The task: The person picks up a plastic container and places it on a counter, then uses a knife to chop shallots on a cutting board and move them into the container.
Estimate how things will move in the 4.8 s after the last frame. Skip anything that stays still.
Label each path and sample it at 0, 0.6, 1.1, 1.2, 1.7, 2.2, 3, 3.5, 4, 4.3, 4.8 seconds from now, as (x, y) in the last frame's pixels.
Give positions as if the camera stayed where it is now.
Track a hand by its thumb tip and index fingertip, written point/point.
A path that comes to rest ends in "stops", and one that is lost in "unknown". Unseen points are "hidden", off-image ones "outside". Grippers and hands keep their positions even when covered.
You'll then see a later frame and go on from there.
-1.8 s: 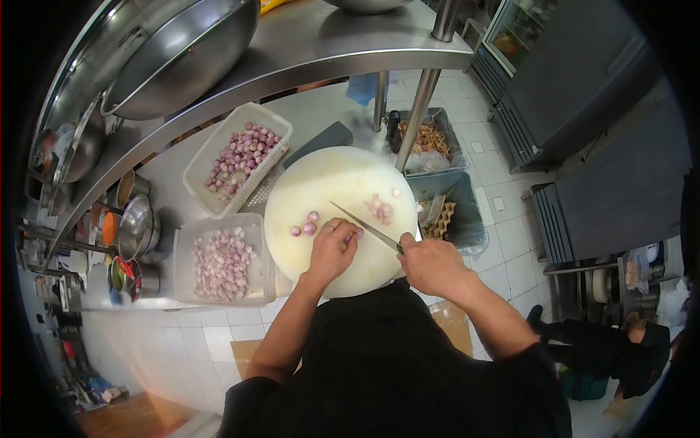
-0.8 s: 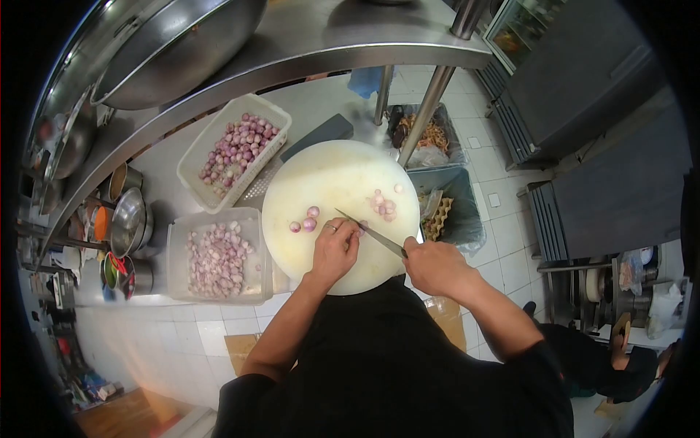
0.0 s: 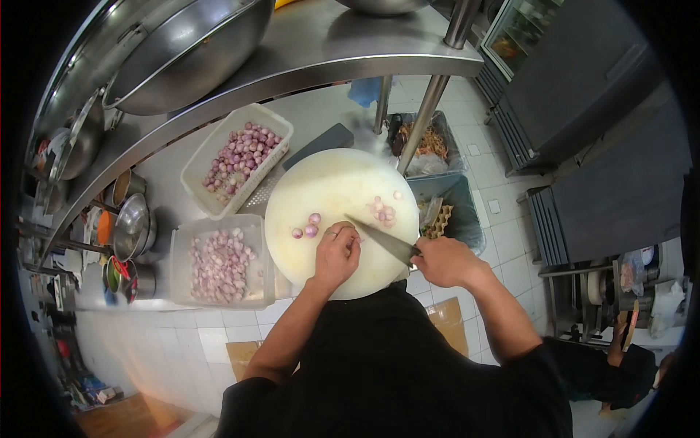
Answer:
chef's knife with black handle: (389, 242) (387, 247) (385, 247) (386, 247) (385, 247) (387, 238) (377, 260) (383, 245) (381, 259) stops
left hand: (356, 241)/(356, 237) (356, 239)/(358, 236) (355, 240)/(358, 237) (355, 240)/(358, 237) (356, 241)/(358, 238) (351, 252)/(350, 247) (343, 259)/(345, 252) (351, 245)/(346, 242) (348, 250)/(350, 246) stops
right hand: (416, 258)/(426, 252) (418, 268)/(423, 261) (414, 267)/(422, 262) (416, 267)/(422, 262) (413, 269)/(422, 264) (415, 265)/(425, 257) (409, 280)/(417, 272) (412, 268)/(423, 261) (413, 277)/(417, 272) (406, 278)/(416, 269) (415, 280)/(417, 275)

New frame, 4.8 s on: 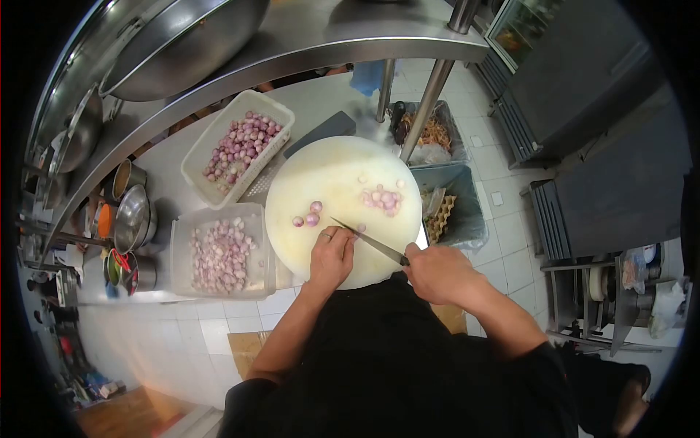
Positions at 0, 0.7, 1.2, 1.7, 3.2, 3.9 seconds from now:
chef's knife with black handle: (381, 247) (388, 246) (384, 246) (383, 248) (388, 245) (399, 228)
peeled purple shallot: (312, 219) (312, 219) (312, 219) (312, 219) (357, 239) hidden
left hand: (350, 240)/(351, 236) (357, 238)/(356, 234) (355, 240)/(356, 236) (355, 240)/(356, 236) (358, 245)/(359, 236) (367, 234)/(366, 228)
right hand: (419, 270)/(421, 264) (414, 264)/(424, 257) (412, 265)/(421, 260) (409, 267)/(420, 261) (414, 264)/(423, 257) (422, 249)/(430, 244)

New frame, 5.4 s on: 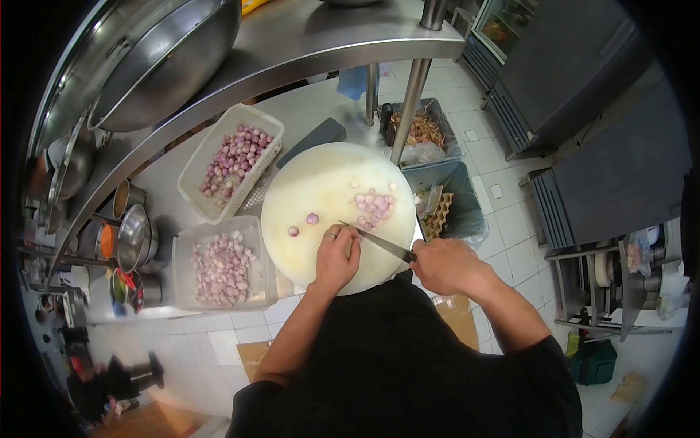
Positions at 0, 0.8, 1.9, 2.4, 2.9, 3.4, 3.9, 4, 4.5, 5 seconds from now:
chef's knife with black handle: (388, 246) (385, 245) (380, 247) (376, 247) (380, 248) (382, 252) (378, 249) (375, 246) (380, 251) (369, 247)
peeled purple shallot: (312, 219) (312, 219) (312, 219) (312, 219) (312, 219) (312, 219) (312, 219) (312, 219) (328, 233) (345, 247)
left hand: (355, 239)/(354, 235) (356, 241)/(356, 237) (354, 243)/(355, 240) (353, 243)/(355, 239) (353, 244)/(354, 240) (352, 244)/(354, 240) (352, 244)/(354, 240) (353, 245)/(355, 240) (327, 227)/(324, 215) (346, 251)/(343, 246)
right hand: (415, 265)/(425, 258) (417, 263)/(424, 255) (416, 272)/(418, 265) (408, 272)/(416, 265) (413, 272)/(421, 266) (421, 276)/(424, 270) (412, 270)/(416, 265) (405, 262)/(413, 258) (407, 270)/(418, 263) (399, 270)/(412, 263)

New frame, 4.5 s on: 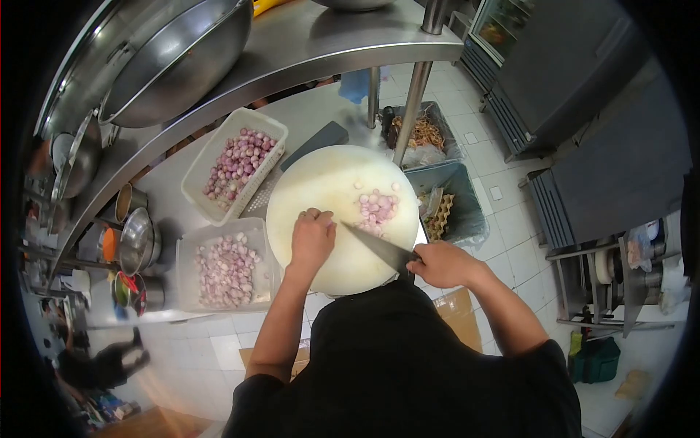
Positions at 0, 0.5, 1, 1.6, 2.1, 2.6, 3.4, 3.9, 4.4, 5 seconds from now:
chef's knife with black handle: (385, 250) (374, 245) (375, 251) (393, 236) (386, 237) (386, 239) (382, 240) (389, 237) (383, 239) (386, 242)
peeled purple shallot: (333, 232) (350, 246) (349, 248) (364, 235) (364, 236) (363, 236) (362, 236) (362, 233) (362, 237) (360, 239)
peeled purple shallot: (300, 229) (300, 229) (328, 231) hidden hidden hidden hidden hidden hidden hidden
left hand: (331, 227)/(329, 215) (351, 250)/(348, 245) (349, 251)/(349, 245) (360, 229)/(353, 220) (359, 240)/(361, 234) (358, 241)/(359, 234) (357, 241)/(358, 236) (361, 238)/(359, 232) (356, 240)/(361, 237) (352, 245)/(360, 238)
right hand: (412, 267)/(422, 261) (404, 266)/(416, 260) (404, 271)/(416, 265) (417, 257)/(428, 252) (422, 259)/(423, 252) (423, 258)/(423, 251) (419, 262)/(424, 255) (414, 256)/(424, 251) (411, 258)/(419, 252) (422, 259)/(424, 251)

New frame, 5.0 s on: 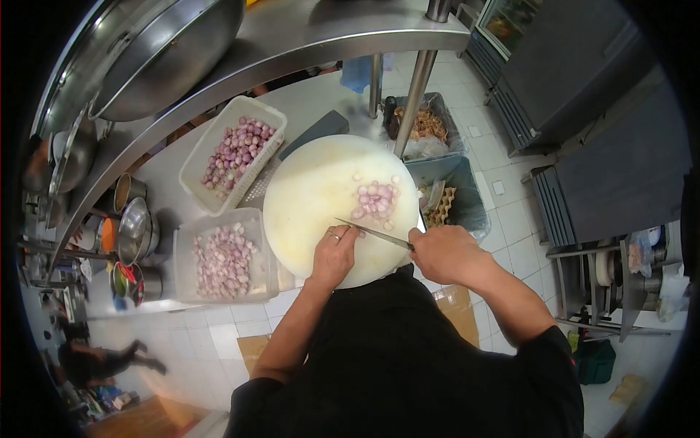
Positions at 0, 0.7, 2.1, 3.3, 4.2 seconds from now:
chef's knife with black handle: (384, 237) (385, 239) (390, 243) (366, 249) (361, 254)
left hand: (349, 238)/(357, 231) (349, 241)/(355, 233) (349, 239)/(354, 231) (336, 253)/(335, 248) (332, 255)/(331, 248)
right hand: (421, 254)/(423, 247) (422, 257)/(422, 250) (421, 260)/(434, 252) (396, 266)/(406, 257) (399, 271)/(402, 265)

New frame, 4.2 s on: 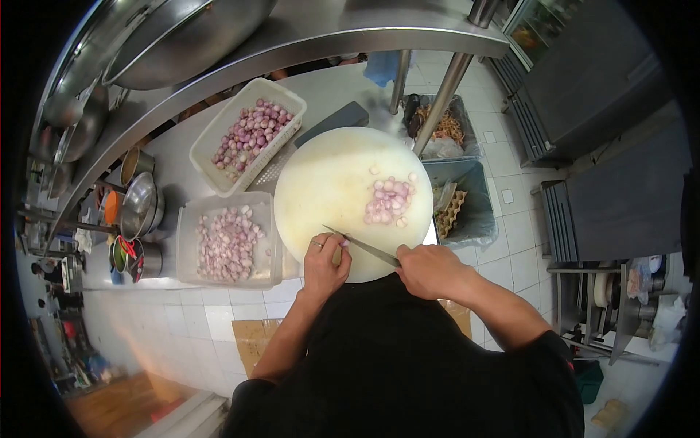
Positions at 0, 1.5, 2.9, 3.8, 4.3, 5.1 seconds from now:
chef's knife with black handle: (373, 250) (370, 244) (376, 246) (378, 249) (369, 230) (363, 252)
left hand: (342, 248)/(342, 241) (341, 241)/(343, 238) (344, 241)/(347, 237) (343, 243)/(345, 239) (338, 240)/(337, 233) (268, 156)/(264, 152)
right hand: (409, 270)/(413, 265) (415, 269)/(414, 263) (405, 264)/(414, 260) (407, 270)/(420, 266) (393, 255)/(407, 250) (378, 282)/(397, 279)

